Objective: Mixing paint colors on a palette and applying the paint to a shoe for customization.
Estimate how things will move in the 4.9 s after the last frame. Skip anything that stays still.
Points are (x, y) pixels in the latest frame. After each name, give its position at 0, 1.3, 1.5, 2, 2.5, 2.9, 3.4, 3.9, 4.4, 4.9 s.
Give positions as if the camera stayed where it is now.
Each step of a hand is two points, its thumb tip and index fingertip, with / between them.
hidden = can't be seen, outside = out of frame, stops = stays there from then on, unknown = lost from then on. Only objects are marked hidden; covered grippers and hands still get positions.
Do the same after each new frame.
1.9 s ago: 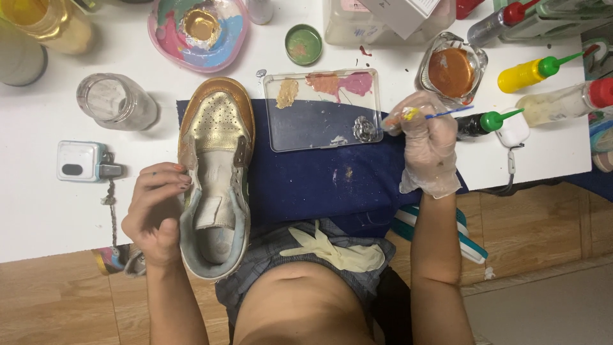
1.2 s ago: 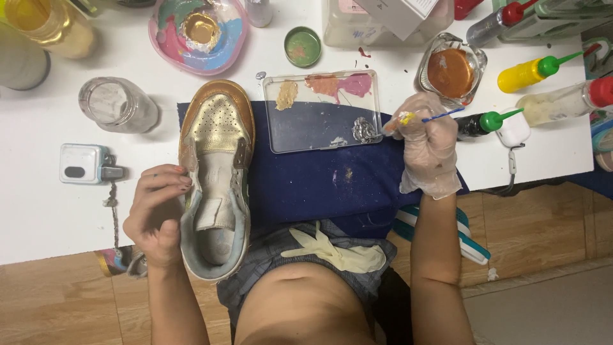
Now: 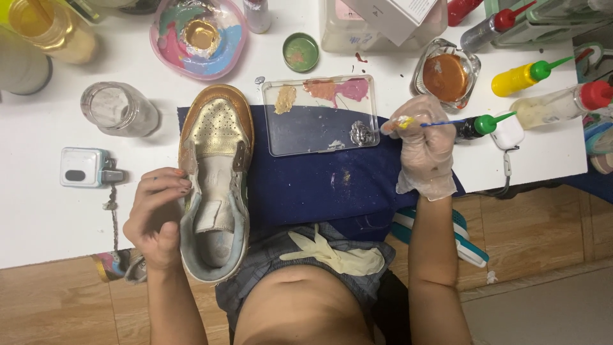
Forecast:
gold and green painted sneaker: (216, 182) (214, 179) (208, 183) (186, 205) (228, 202) (142, 194) (198, 310) (200, 259) (202, 266) (189, 291)
thin blue paintbrush: (414, 127) (438, 126) (433, 122) (433, 109) (448, 112) (450, 115) (444, 112) (449, 114) (441, 117) (440, 119)
left hand: (174, 227)/(185, 190) (251, 257)/(225, 222) (242, 256)/(225, 257) (130, 302)/(155, 218) (185, 343)/(204, 202) (213, 342)/(70, 263) (80, 309)/(8, 157) (63, 287)/outside (103, 306)/(38, 254) outside
right hand: (407, 118)/(392, 130) (447, 113)/(424, 120) (450, 113)/(432, 115) (454, 107)/(445, 86) (445, 110)/(453, 104) (441, 110)/(449, 105) (440, 108)/(443, 80) (436, 109)/(446, 87) (426, 106)/(430, 109) (418, 109)/(426, 111)

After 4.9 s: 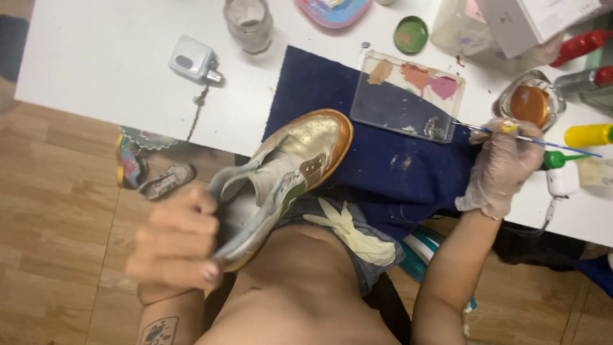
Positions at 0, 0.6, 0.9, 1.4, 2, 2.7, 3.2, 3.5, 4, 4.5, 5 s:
gold and green painted sneaker: (283, 182) (282, 136) (287, 132) (291, 129) (294, 120) (291, 118) (285, 123) (284, 122) (299, 125) (304, 127) (309, 137)
thin blue paintbrush: (522, 139) (518, 138) (519, 141) (518, 140) (517, 140) (522, 144) (510, 139) stops
left hand: (224, 264)/(226, 277) (276, 215)/(292, 220) (273, 198)/(273, 197) (306, 177)/(289, 147) (299, 170)/(289, 151) (262, 145)/(275, 128) (255, 146)/(269, 127) (258, 144)/(271, 126) (296, 197)/(300, 141) (275, 199)/(256, 193) (305, 210)/(297, 195)
right hand: (505, 123)/(510, 129) (507, 124)/(515, 130) (506, 127)/(499, 131) (498, 132)/(494, 130) (496, 127)/(486, 126) (503, 128)/(496, 131) (493, 127)/(492, 125) (491, 124)/(486, 126) (488, 127)/(471, 126) (497, 130)/(477, 128) (488, 128)/(474, 128)

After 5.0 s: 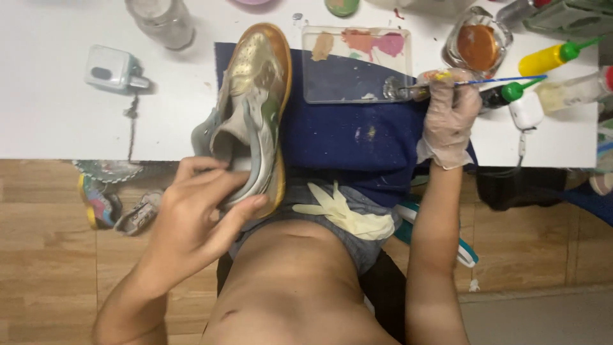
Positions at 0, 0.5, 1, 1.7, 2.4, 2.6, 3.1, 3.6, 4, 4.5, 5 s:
thin blue paintbrush: (469, 82) (485, 82) (485, 82) (485, 85) (354, 193) (353, 202) (352, 208) (347, 212) (349, 216) (341, 220) (342, 220)
left hand: (262, 201)/(251, 186) (261, 201)/(274, 171) (255, 209)/(252, 159) (264, 221)/(259, 190) (268, 191)/(268, 168) (255, 183)/(271, 185) (256, 185)/(272, 194) (253, 183)/(272, 193) (254, 183)/(271, 198) stops
right hand: (443, 74)/(431, 78) (458, 68)/(471, 68) (464, 68)/(455, 67) (453, 71)/(451, 70) (312, 193)/(308, 190) (309, 203)/(303, 191) (304, 207)/(300, 198) (295, 208)/(294, 199) (289, 216)/(288, 204) (288, 218)/(283, 203) (294, 222)/(288, 203)

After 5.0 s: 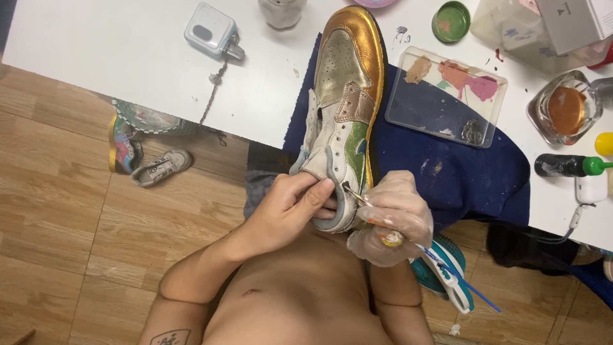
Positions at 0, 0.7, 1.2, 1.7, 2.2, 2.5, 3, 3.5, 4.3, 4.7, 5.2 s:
gold and green painted sneaker: (345, 123) (343, 120) (341, 125) (340, 123) (411, 65) (493, 37) (503, 55) (507, 60) (511, 65) (517, 68) (518, 69)
thin blue paintbrush: (421, 249) (432, 251) (442, 239) (466, 252) (580, 245) outside (550, 246) (566, 253) (588, 260) (574, 252) (572, 252)
left hand: (327, 183)/(333, 205) (327, 184)/(326, 209) (323, 182)/(319, 203) (316, 181)/(314, 204) (368, 143)/(364, 165) (416, 109)/(427, 116) (436, 122)/(416, 153) (435, 130)/(408, 163) (436, 131)/(411, 163) (443, 134)/(417, 164) (442, 133)/(419, 163)
right hand: (374, 238)/(360, 215) (387, 245)/(360, 221) (427, 234)/(399, 213) (451, 242)/(428, 218) (573, 240)/(509, 203) (605, 235)/(552, 191) (511, 219)/(474, 183) (517, 231)/(481, 193) (527, 235)/(488, 199) (519, 225)/(489, 190) (527, 230)/(495, 195)

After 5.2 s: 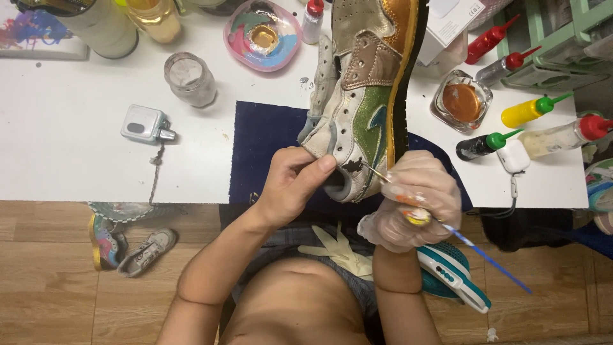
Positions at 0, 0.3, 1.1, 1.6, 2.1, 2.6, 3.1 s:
gold and green painted sneaker: (364, 96) (363, 97) (361, 102) (361, 102) (361, 103) (360, 105) (356, 108)
left hand: (330, 157)/(325, 186) (329, 159)/(326, 185) (329, 162)/(322, 189) (325, 164)/(322, 189) (326, 166)/(323, 190) (327, 168)/(326, 193) (323, 171)/(322, 194)
right hand: (401, 219)/(384, 196) (396, 216)/(378, 194) (393, 224)/(377, 202) (393, 221)/(378, 202) (392, 220)/(377, 203) (393, 225)/(373, 204) (386, 218)/(368, 204)

